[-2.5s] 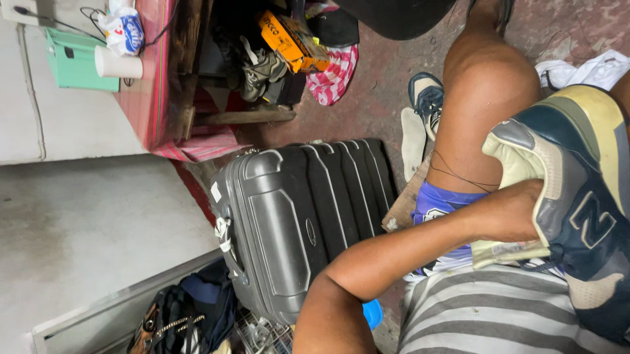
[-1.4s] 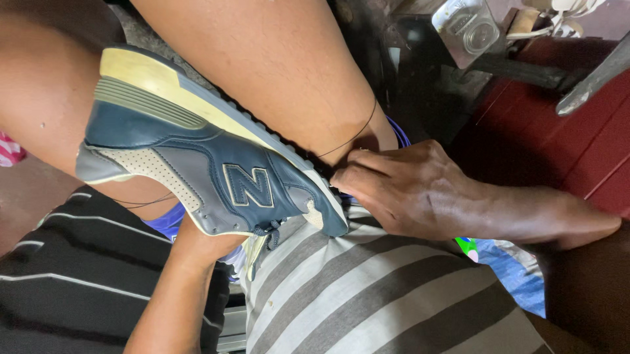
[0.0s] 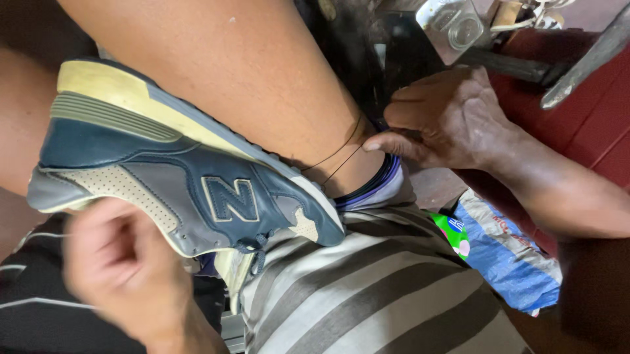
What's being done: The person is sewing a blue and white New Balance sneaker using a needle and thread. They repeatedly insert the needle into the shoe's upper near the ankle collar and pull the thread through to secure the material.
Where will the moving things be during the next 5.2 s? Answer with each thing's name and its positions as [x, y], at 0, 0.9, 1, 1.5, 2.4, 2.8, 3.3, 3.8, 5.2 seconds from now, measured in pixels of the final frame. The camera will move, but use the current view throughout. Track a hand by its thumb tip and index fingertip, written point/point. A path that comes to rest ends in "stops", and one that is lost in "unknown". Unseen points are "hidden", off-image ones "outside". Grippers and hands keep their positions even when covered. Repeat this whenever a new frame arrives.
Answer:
blue and white New Balance sneaker with yellow midsole: [182, 162] [190, 144] [190, 144] [190, 144] [179, 153] [188, 158] [188, 157] [188, 150] [191, 151]
sewing awl needle: hidden hidden hidden [376, 182] [352, 197] [343, 203] [363, 185] [345, 180] [381, 157]
black thread: [340, 157] [357, 143] [349, 151] [327, 198] [319, 194] [332, 196] [340, 183] [373, 134] [121, 203]
left hand: [181, 214]/[164, 210] [328, 188]/[321, 180] [314, 196]/[308, 182] [270, 216]/[269, 190] [347, 234]/[315, 122] [346, 227]/[326, 132] [229, 224]/[225, 213] [32, 236]/[38, 272] [239, 224]/[235, 199]
right hand: [368, 150]/[417, 129] [366, 213]/[374, 177] [362, 211]/[351, 179] [359, 200]/[369, 198] [521, 17]/[527, 17] [360, 188]/[337, 164] [342, 225]/[327, 162] [316, 216]/[306, 160] [351, 182]/[360, 187]

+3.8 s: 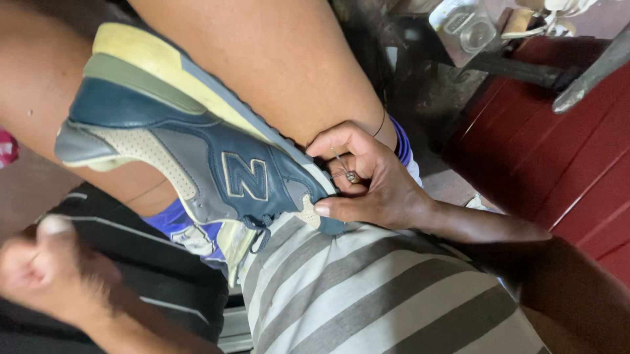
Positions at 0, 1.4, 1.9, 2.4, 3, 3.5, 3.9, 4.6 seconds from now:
blue and white New Balance sneaker with yellow midsole: [197, 140] [200, 143] [192, 151] [198, 152] [213, 182] [215, 170] [201, 149] [194, 153]
sewing awl needle: [349, 174] [385, 148] [319, 190] [389, 135] [345, 250] [312, 249] [322, 198] [331, 197]
black thread: [378, 128] [132, 195] [354, 123] [340, 106] [344, 112] stops
left hand: [44, 220]/[48, 257] [244, 216]/[241, 192] [251, 226]/[243, 196] [299, 213]/[284, 192] [262, 269]/[215, 191] [274, 256]/[239, 186] [300, 224]/[273, 187] [308, 225]/[294, 207]
right hand: [321, 209]/[311, 153] [356, 172]/[365, 178] [288, 201]/[309, 201] [394, 117]/[366, 143] [378, 239]/[346, 233] [371, 246]/[327, 235] [369, 202]/[331, 190] [352, 190]/[328, 187]

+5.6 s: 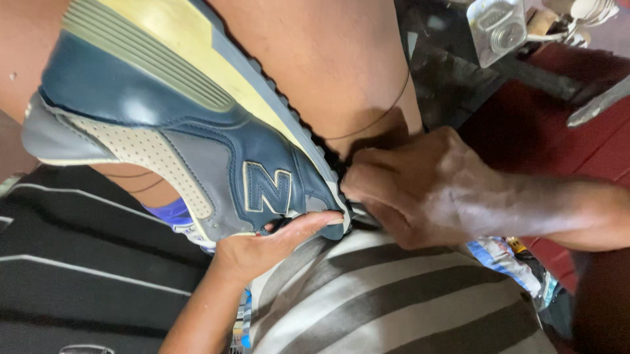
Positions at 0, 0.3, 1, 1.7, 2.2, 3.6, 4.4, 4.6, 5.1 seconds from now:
blue and white New Balance sneaker with yellow midsole: [197, 133] [202, 127] [247, 134] [234, 134] [215, 135] [207, 133] [221, 130] stops
sewing awl needle: hidden hidden [376, 166] [362, 170] [350, 165] [363, 169] [435, 160] [425, 163] [380, 184]
black thread: [379, 118] [379, 118] [379, 118] [380, 109] [363, 111] [362, 115] [369, 164] [367, 101] [336, 201]
left hand: [282, 219]/[326, 219] [259, 209]/[266, 208] [262, 207]/[254, 187] [264, 194]/[260, 175] [266, 220]/[259, 183] [248, 216]/[245, 190] [394, 222]/[380, 194] [390, 189]/[392, 166] [309, 213]/[298, 192]
right hand: [368, 192]/[360, 189] [378, 184]/[369, 184] [390, 167]/[377, 163] [390, 178]/[371, 174] [386, 187]/[368, 175] [364, 197]/[401, 159] [404, 194]/[458, 150] [399, 208]/[416, 162] [373, 198]/[378, 196]

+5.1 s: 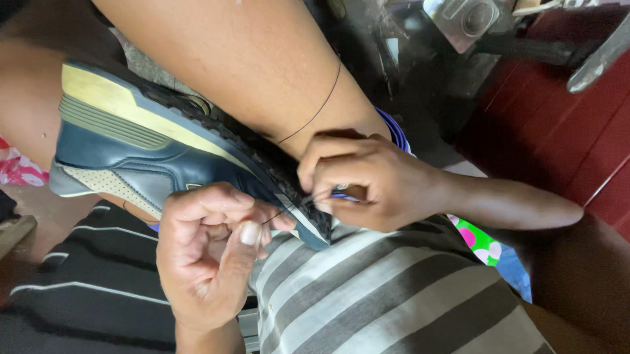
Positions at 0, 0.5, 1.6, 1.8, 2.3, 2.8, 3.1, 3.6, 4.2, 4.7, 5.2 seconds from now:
blue and white New Balance sneaker with yellow midsole: [175, 155] [170, 158] [167, 169] [184, 159] [164, 164] [175, 159] [189, 167] [203, 168] [236, 168] [238, 169] [217, 157]
sewing awl needle: [335, 190] [345, 197] [398, 179] [375, 176] [353, 191] [333, 206] [358, 172] [341, 178] [355, 165] [356, 163] [344, 173]
black thread: [285, 208] [301, 208] [296, 187] [310, 203] [342, 165] [320, 213] [325, 179] [343, 142] [186, 188] [223, 218] [150, 196]
left hand: [256, 220]/[241, 203] [330, 228]/[312, 141] [319, 202]/[279, 134] [334, 221]/[302, 132] [336, 230]/[293, 119] [325, 226]/[308, 153] [174, 231]/[175, 216] [186, 212]/[183, 222] [247, 212]/[240, 197] [247, 213]/[200, 235] [111, 213]/[111, 226]
right hand: [330, 204]/[335, 201] [328, 218]/[326, 204] [370, 206]/[369, 200] [351, 205]/[339, 191] [476, 22]/[489, 4] [351, 189]/[326, 168] [355, 192]/[328, 153] [320, 225]/[303, 160] [342, 204]/[327, 143] [343, 199]/[328, 140] [326, 213]/[311, 152]

